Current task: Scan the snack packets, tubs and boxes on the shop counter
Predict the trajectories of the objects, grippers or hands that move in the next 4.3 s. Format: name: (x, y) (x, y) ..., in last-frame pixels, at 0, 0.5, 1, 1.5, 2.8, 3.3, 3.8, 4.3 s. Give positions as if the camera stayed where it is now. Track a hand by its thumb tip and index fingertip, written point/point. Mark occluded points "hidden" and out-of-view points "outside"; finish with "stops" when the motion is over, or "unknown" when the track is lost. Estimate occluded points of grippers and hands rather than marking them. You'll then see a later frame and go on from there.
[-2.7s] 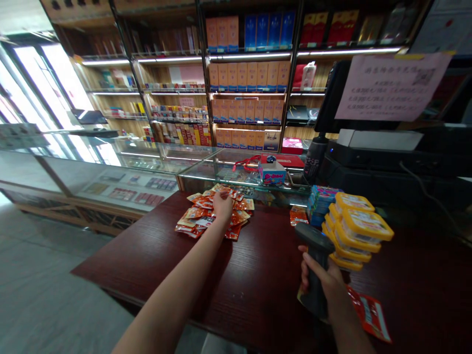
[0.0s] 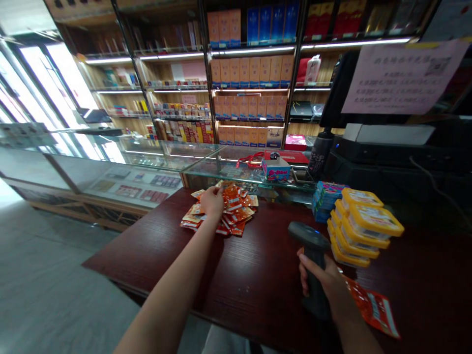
dark gray barcode scanner: (313, 265) (313, 265) (311, 262) (396, 313) (331, 254) (321, 268) (325, 270) (334, 268)
orange snack packet: (378, 312) (378, 312) (378, 312) (378, 312) (288, 238) (283, 237) (283, 236) (275, 226)
orange snack packet: (353, 290) (353, 290) (353, 290) (353, 290) (281, 229) (275, 225) (276, 227) (262, 235)
left hand: (222, 190)/(222, 191) (211, 193)/(209, 192) (233, 204)/(234, 201) (300, 251)/(304, 248) (269, 225)/(272, 219) (267, 226)/(268, 226) (267, 224)/(268, 225) (256, 217)/(257, 215)
right hand: (298, 253)/(298, 254) (298, 253)/(299, 253) (297, 251)/(297, 251) (371, 300)/(362, 288) (316, 245)/(315, 243) (308, 265)/(306, 260) (311, 270)/(311, 267) (319, 259)/(316, 258)

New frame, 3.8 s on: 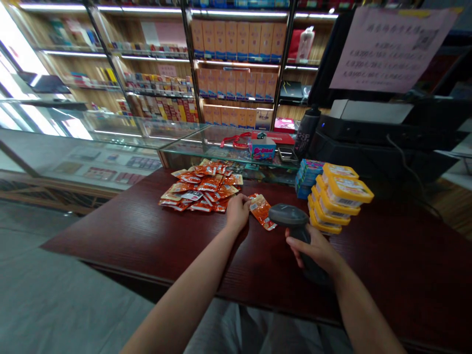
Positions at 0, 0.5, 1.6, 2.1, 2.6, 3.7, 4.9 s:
orange snack packet: (263, 212) (255, 203) (245, 206) (250, 203) (249, 194) (207, 173) hidden
orange snack packet: (255, 202) (240, 209) (198, 186) hidden hidden hidden hidden
left hand: (249, 203)/(250, 204) (237, 195)/(238, 193) (213, 189)/(213, 185) (252, 206)/(245, 202) (247, 193)/(247, 191) (217, 180)/(206, 175) (209, 189)/(201, 182)
right hand: (286, 238)/(287, 237) (295, 228)/(292, 229) (292, 229)/(286, 226) (292, 226)/(286, 225) (288, 232)/(286, 232) (291, 227)/(290, 228) (290, 229)/(288, 228)

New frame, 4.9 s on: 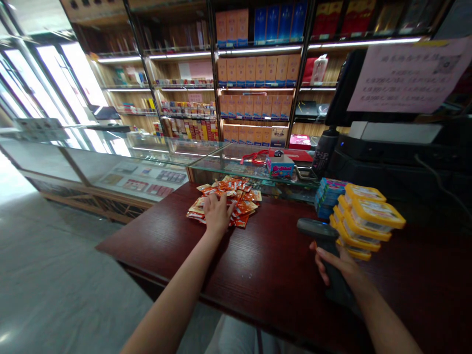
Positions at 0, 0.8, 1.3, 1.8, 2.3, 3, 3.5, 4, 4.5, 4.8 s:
dark gray barcode scanner: (329, 258) (362, 273) (436, 323) (376, 295) (319, 269) (331, 267) (330, 266) (329, 268) (331, 267) (333, 266)
yellow lidded tub: (378, 215) (378, 215) (385, 209) (301, 209) (277, 210) (278, 209) (269, 189) (266, 187) (264, 188) (268, 189)
left hand: (234, 203)/(226, 195) (299, 221)/(302, 209) (359, 213)/(372, 206) (284, 210)/(293, 204) (267, 216)/(273, 212) (274, 219)/(276, 215) (265, 196)/(267, 197) (263, 195)/(266, 193) (259, 197)/(263, 194) (269, 201)/(274, 191)
right hand: (314, 248)/(312, 247) (344, 265)/(340, 256) (408, 301)/(395, 289) (355, 277)/(347, 276) (300, 261)/(307, 266) (318, 253)/(313, 256) (326, 255)/(314, 256) (324, 258)/(313, 258) (325, 258)/(315, 258) (329, 256)/(318, 256)

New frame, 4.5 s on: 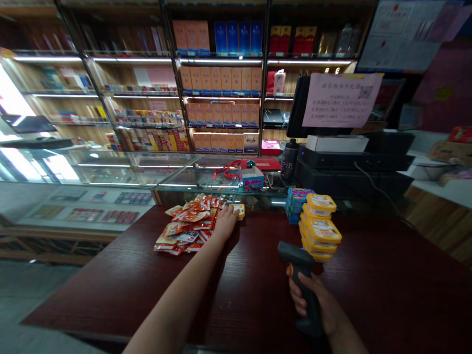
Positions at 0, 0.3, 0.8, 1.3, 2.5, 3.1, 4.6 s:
dark gray barcode scanner: (303, 282) (304, 282) (361, 307) (361, 307) (303, 285) (302, 283) (367, 316)
yellow lidded tub: (324, 232) (324, 232) (324, 232) (299, 222) (250, 227) (238, 205) (240, 207)
left hand: (235, 216)/(239, 212) (245, 219)/(249, 209) (311, 239)/(318, 225) (287, 232)/(296, 225) (241, 232)/(246, 226) (230, 212)/(235, 208) (303, 242)/(314, 236)
right hand: (298, 275)/(290, 275) (300, 273)/(292, 273) (350, 298)/(340, 293) (348, 296)/(340, 292) (296, 274)/(289, 276) (296, 274)/(289, 276) (353, 302)/(344, 299)

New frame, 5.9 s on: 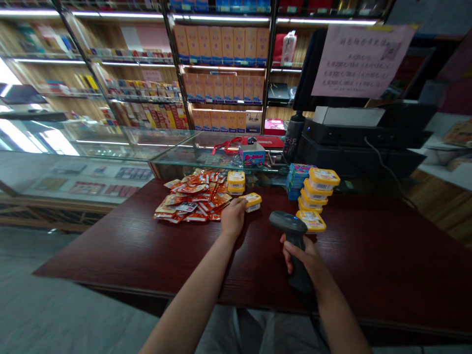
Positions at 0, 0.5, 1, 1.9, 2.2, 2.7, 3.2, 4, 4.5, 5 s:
dark gray barcode scanner: (295, 248) (294, 247) (293, 248) (304, 247) (348, 251) (334, 245) (291, 232) (296, 243) stops
yellow lidded tub: (251, 202) (251, 199) (236, 170) stops
yellow lidded tub: (312, 221) (312, 221) (312, 221) (312, 221) (315, 222) (293, 215) (252, 202) (252, 202) (250, 189) (234, 159)
left hand: (245, 207)/(250, 201) (242, 204)/(247, 198) (227, 175)/(233, 170) (269, 210)/(275, 201) (303, 227)/(308, 220) (278, 220)/(282, 214) (241, 209)/(247, 201) (243, 208)/(247, 201) (235, 195)/(243, 187) (224, 163)/(231, 159)
right hand: (284, 241)/(283, 241) (284, 241)/(281, 240) (282, 242)/(279, 241) (293, 238)/(290, 238) (334, 241)/(327, 239) (324, 236)/(317, 234) (282, 225)/(277, 224) (287, 237)/(285, 238) (291, 232)/(280, 229) (291, 231)/(277, 224)

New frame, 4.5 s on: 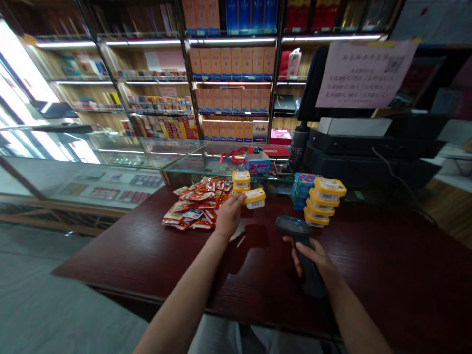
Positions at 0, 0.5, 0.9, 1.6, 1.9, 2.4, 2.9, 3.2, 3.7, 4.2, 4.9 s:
dark gray barcode scanner: (302, 250) (303, 252) (302, 252) (302, 250) (303, 250) (329, 254) (352, 263) (336, 252) (306, 246) (303, 253) (306, 252)
yellow lidded tub: (254, 198) (240, 168) stops
yellow lidded tub: (330, 187) (330, 187) (330, 187) (330, 187) (330, 187) (330, 187) (328, 182) (289, 191) (259, 207) stops
left hand: (240, 203)/(248, 195) (230, 172)/(237, 167) (233, 174)/(237, 169) (235, 192)/(235, 185) (234, 190)/(233, 185) (301, 198)/(306, 189) (312, 188)/(320, 182) (275, 196)/(282, 190) (252, 215)/(258, 211) (253, 217)/(260, 214) (257, 217)/(258, 214)
right hand: (295, 243)/(285, 239) (295, 242)/(282, 233) (295, 241)/(282, 233) (295, 241)/(283, 234) (296, 239)/(284, 236) (317, 239)/(311, 238) (340, 249)/(329, 244) (325, 239)/(314, 233) (300, 240)/(291, 238) (295, 249)/(293, 250) (300, 249)/(293, 246)

